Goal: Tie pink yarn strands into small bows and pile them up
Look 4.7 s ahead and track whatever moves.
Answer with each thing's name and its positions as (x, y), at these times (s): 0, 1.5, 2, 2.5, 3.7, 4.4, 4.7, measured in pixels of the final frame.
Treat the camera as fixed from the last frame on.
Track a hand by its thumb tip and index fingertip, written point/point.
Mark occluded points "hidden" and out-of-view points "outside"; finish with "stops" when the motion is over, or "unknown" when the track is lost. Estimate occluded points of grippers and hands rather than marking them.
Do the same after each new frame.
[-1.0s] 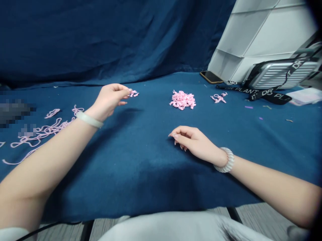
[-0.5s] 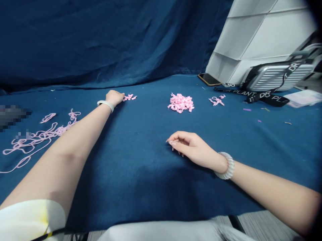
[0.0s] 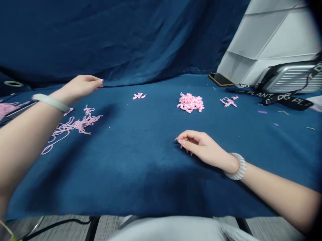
pink yarn strand: (48, 148) (41, 153) hidden hidden (182, 150) (192, 122) (187, 126)
left hand: (104, 81)/(103, 83) (33, 156)/(33, 155) (40, 112)/(47, 108) (174, 125)/(170, 132) (199, 123)/(206, 127) (177, 104)/(181, 99) (155, 100)/(155, 103)
right hand: (180, 142)/(177, 144) (176, 144)/(176, 146) (176, 144)/(175, 145) (174, 156)/(168, 137) (182, 144)/(178, 150) (194, 124)/(183, 129) (196, 126)/(195, 142)

